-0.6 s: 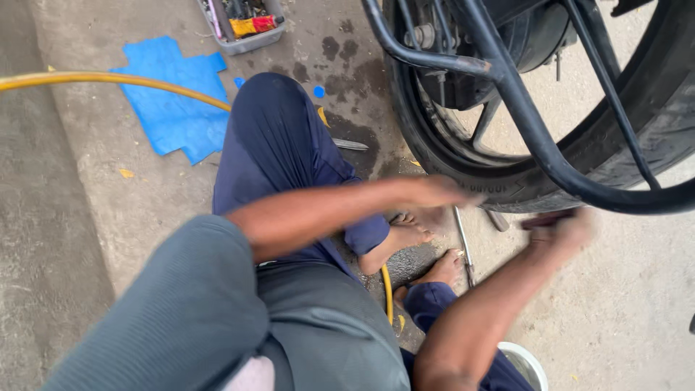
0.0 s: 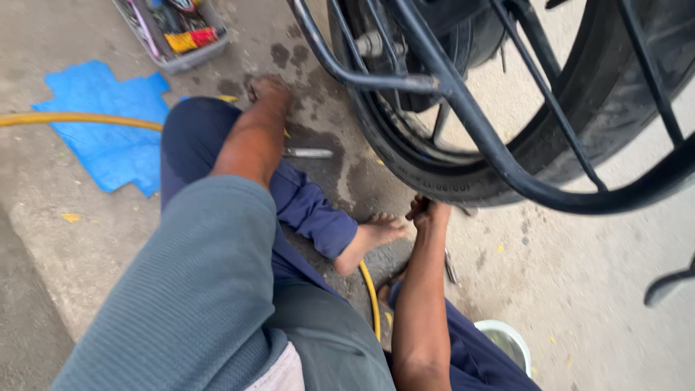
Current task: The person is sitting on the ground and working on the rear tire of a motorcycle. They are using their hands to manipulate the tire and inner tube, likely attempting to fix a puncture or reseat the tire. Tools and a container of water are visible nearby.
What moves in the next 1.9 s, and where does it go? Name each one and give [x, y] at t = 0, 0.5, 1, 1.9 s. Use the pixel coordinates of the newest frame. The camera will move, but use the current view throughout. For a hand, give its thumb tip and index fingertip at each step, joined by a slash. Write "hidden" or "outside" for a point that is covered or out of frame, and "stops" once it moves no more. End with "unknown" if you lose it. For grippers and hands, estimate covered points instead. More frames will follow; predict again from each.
black motorcycle rear wheel: [478, 65] [478, 65] [477, 52] [467, 83]
dark red-handled hand tool: [418, 207] [409, 197] hidden hidden
left hand: [283, 106]/[278, 96] [220, 26]/[209, 12] [387, 177]/[412, 117] [394, 186]/[403, 132]
right hand: [440, 178]/[428, 188] [432, 163]/[419, 165] [447, 150]/[430, 134] [457, 161]/[446, 150]

